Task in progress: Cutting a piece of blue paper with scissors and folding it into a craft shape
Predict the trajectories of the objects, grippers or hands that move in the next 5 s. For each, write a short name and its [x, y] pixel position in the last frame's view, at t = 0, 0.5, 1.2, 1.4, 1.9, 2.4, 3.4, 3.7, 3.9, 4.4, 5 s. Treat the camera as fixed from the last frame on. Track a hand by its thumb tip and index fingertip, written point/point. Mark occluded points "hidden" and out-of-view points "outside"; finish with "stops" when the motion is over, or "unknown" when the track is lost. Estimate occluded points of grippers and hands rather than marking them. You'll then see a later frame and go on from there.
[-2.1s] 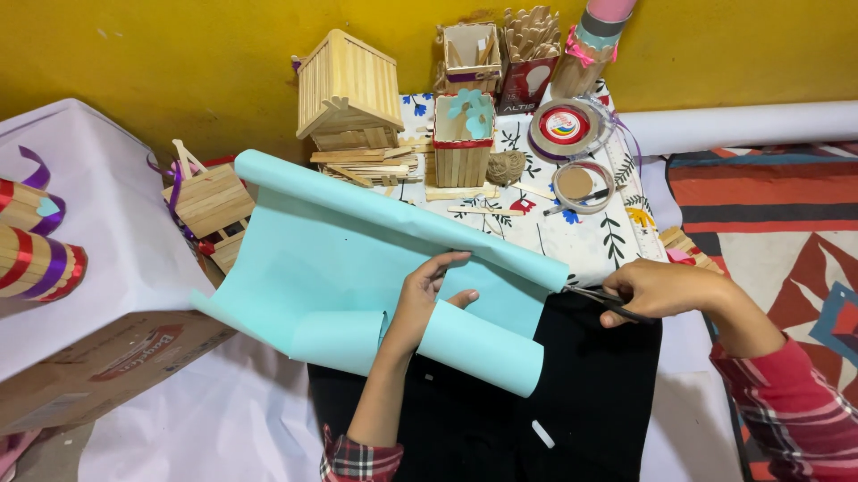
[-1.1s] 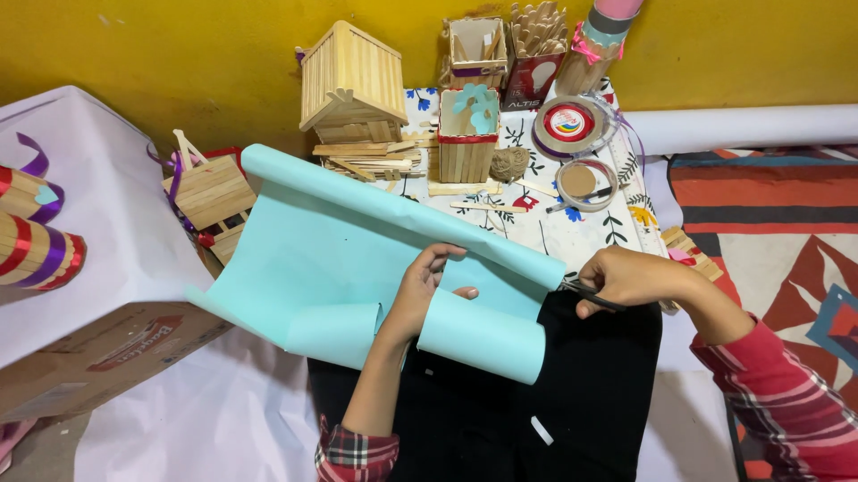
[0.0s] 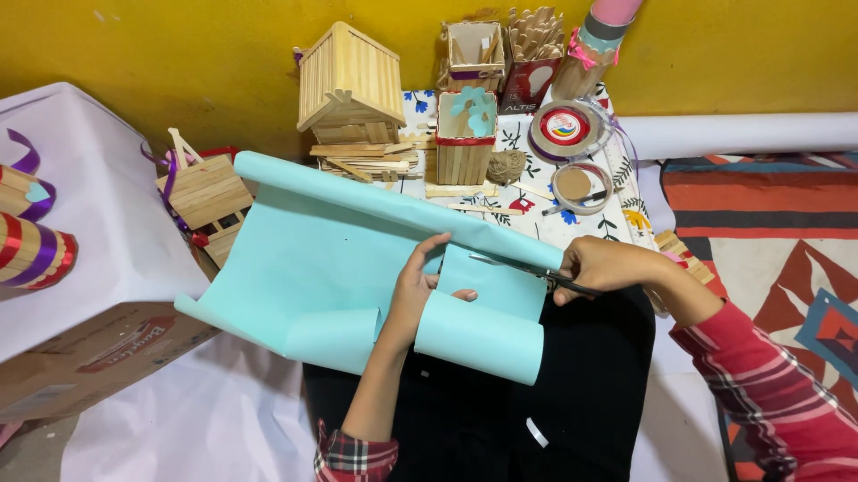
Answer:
large light blue paper sheet: [349, 258] [345, 258] [344, 258] [344, 258] [332, 254] [331, 257] [328, 267] [327, 269] [330, 270] [330, 269] [322, 270]
small light blue paper piece: [483, 324] [489, 325] [480, 316] [482, 322] [471, 319] [474, 316] [473, 305] [477, 328] [484, 325] [556, 202] [477, 236]
black-handled scissors: [544, 273] [536, 271] [544, 284] [540, 287] [522, 279] [509, 273] [591, 236] [551, 247] [558, 249] stops
left hand: [474, 296]/[448, 232] [476, 297]/[449, 235] [467, 288]/[447, 242] [470, 294]/[451, 244] [463, 292]/[441, 238] [457, 290]/[431, 234] [442, 279]/[443, 251] [459, 278]/[453, 267] [460, 278]/[455, 269] [447, 266]/[451, 268] [454, 287]/[457, 287]
right hand: [552, 306]/[587, 295] [545, 300]/[579, 286] [548, 318]/[585, 304] [538, 318]/[578, 302] [527, 308]/[552, 296] [518, 302]/[545, 288] [596, 275]/[627, 263] [573, 268]/[581, 259] [506, 305]/[514, 261] [612, 205]/[595, 184] [427, 275]/[442, 235]

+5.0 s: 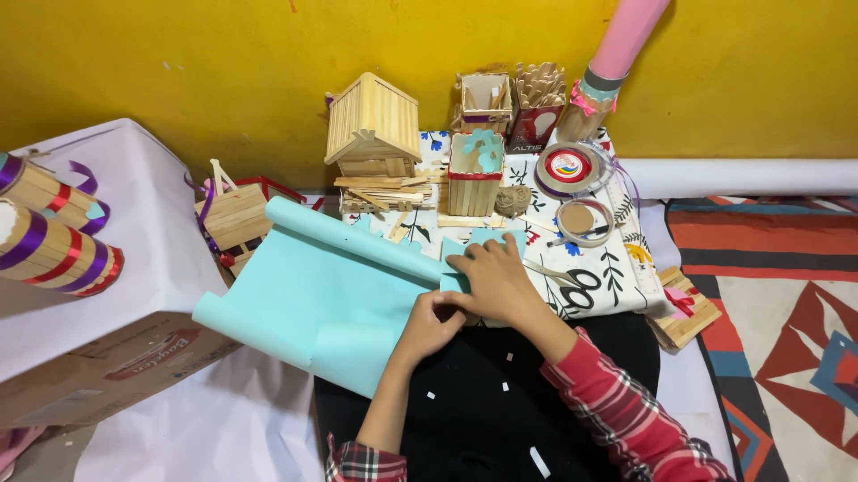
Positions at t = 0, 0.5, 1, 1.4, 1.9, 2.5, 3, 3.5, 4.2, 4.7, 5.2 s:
large light blue paper sheet: [342, 292] [348, 285] [362, 253] [368, 211] [398, 227] [402, 243] [417, 250] [405, 234] [407, 227] [417, 205] [439, 195]
small light blue paper piece: [483, 254] [542, 238] [569, 275] [569, 275] [569, 275] [569, 275] [569, 275] [569, 275] [569, 275] [507, 284] [504, 266]
left hand: [464, 312]/[467, 312] [452, 270]/[461, 301] [489, 317]/[483, 337] [367, 312]/[266, 306] [396, 323]/[376, 286] [400, 304]/[403, 271] [403, 231]/[405, 224] [413, 223]/[405, 213] [433, 210]/[414, 214] [497, 304]/[480, 264] [490, 280]/[462, 251]
right hand: [438, 297]/[454, 262] [551, 255]/[544, 243] [493, 346]/[469, 282] [535, 311]/[504, 268] [560, 262]/[560, 224] [527, 272]/[534, 245] [513, 294]/[497, 245] [522, 282]/[514, 251] [506, 259]/[518, 230] [512, 245]/[522, 235] [529, 251]/[556, 225]

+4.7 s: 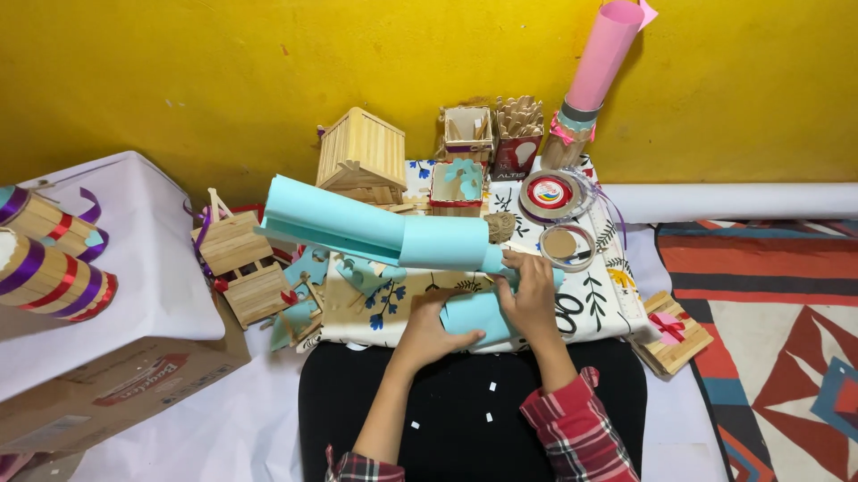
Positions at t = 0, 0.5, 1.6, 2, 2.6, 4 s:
large light blue paper sheet: [402, 238] [423, 229] [665, 124] [618, 137] stops
small light blue paper piece: [476, 319] [472, 301] [488, 277] [496, 260] [475, 275] [461, 269]
left hand: [481, 335]/[465, 294] [474, 311]/[448, 282] [461, 310]/[440, 289] [458, 304]/[440, 286] [462, 307]/[447, 286] [400, 283]/[378, 268]
right hand: [495, 276]/[505, 266] [512, 281]/[536, 256] [617, 206]/[620, 200] [597, 210]/[627, 199] [632, 246]/[645, 227] [515, 294]/[517, 252]

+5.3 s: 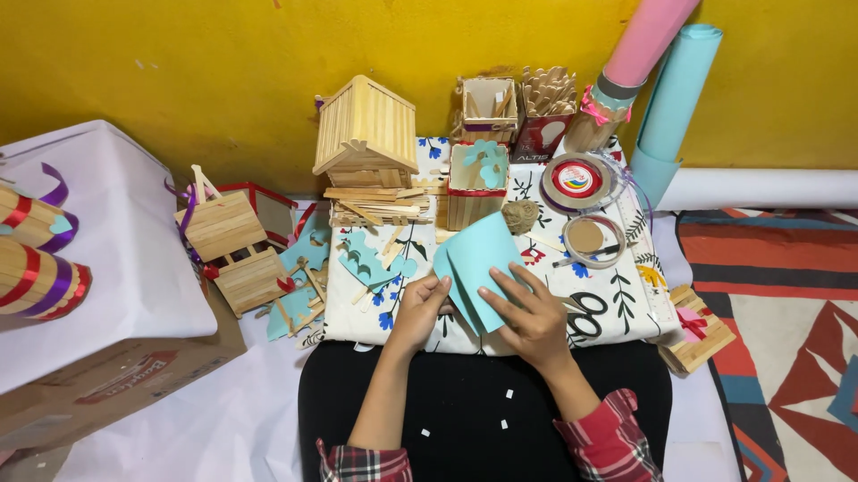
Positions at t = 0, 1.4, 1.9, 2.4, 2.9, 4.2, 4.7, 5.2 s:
small light blue paper piece: [483, 270] [494, 294] [458, 261] [489, 295] [490, 308] [480, 275] [481, 275] [483, 286]
left hand: [448, 275]/[459, 293] [462, 284]/[460, 294] [420, 270]/[420, 281] [455, 286]/[450, 299] [448, 283]/[443, 292] [454, 281]/[447, 289] [453, 283]/[440, 295] [455, 295]/[441, 300]
right hand: [498, 304]/[478, 290] [507, 289]/[516, 263] [531, 269]/[516, 262] [516, 287]/[520, 263] [513, 280]/[515, 268] [519, 281]/[513, 271] [516, 285]/[516, 270] [523, 282]/[516, 275]

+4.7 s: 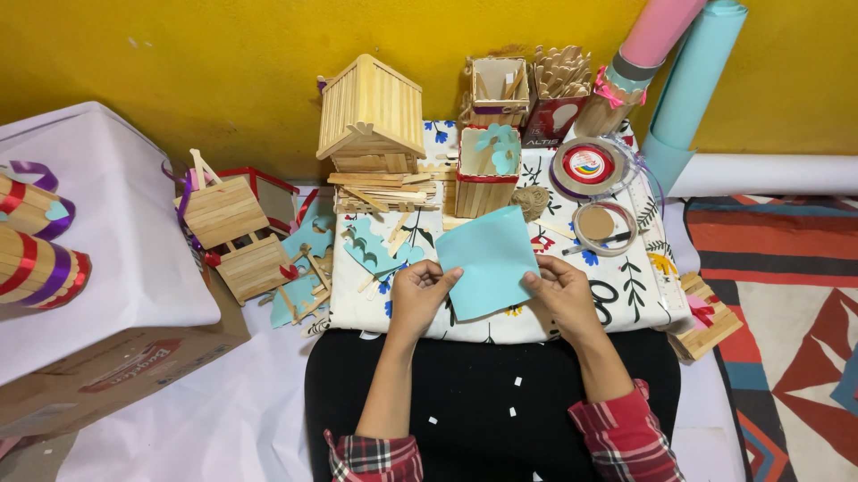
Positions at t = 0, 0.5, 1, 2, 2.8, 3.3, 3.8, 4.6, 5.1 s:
small light blue paper piece: [489, 262] [492, 273] [497, 313] [482, 320] [498, 331] [496, 320] [492, 295] [494, 305] [479, 265]
left hand: [461, 271]/[447, 284] [463, 283]/[449, 288] [468, 296]/[462, 295] [439, 271]/[450, 264] [466, 292]/[466, 291] [459, 273]/[453, 277] [460, 271]/[456, 262] [472, 295]/[463, 307] [476, 275]/[456, 298]
right hand: [526, 273]/[526, 257] [533, 269]/[525, 262] [526, 268]/[526, 269] [522, 280]/[514, 283] [518, 283]/[515, 283] [538, 277]/[525, 281] [543, 267]/[530, 262] [525, 257]/[524, 254] [522, 256]/[515, 267]

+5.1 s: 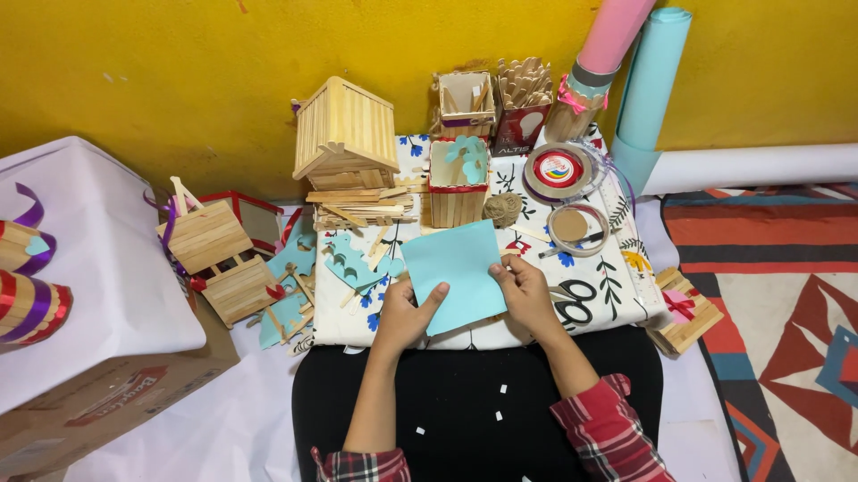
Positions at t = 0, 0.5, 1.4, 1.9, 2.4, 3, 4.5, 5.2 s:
small light blue paper piece: [454, 276] [444, 267] [466, 305] [468, 271] [440, 254] [459, 258] [443, 261] [445, 263]
black-handled scissors: [566, 297] [566, 297] [566, 297] [566, 297] [566, 297] [561, 294] [532, 337] [529, 341]
left hand: [449, 286]/[432, 309] [436, 273]/[426, 305] [459, 307]/[444, 314] [460, 272]/[444, 300] [441, 262]/[435, 280] [453, 268]/[449, 290] [436, 277]/[437, 277] [438, 278]/[441, 281]
right hand: [497, 265]/[491, 276] [485, 278]/[499, 307] [502, 266]/[494, 269] [510, 256]/[504, 267] [496, 261]/[491, 259] [585, 313]/[579, 297] [589, 364]/[520, 376] [557, 369]/[534, 377]

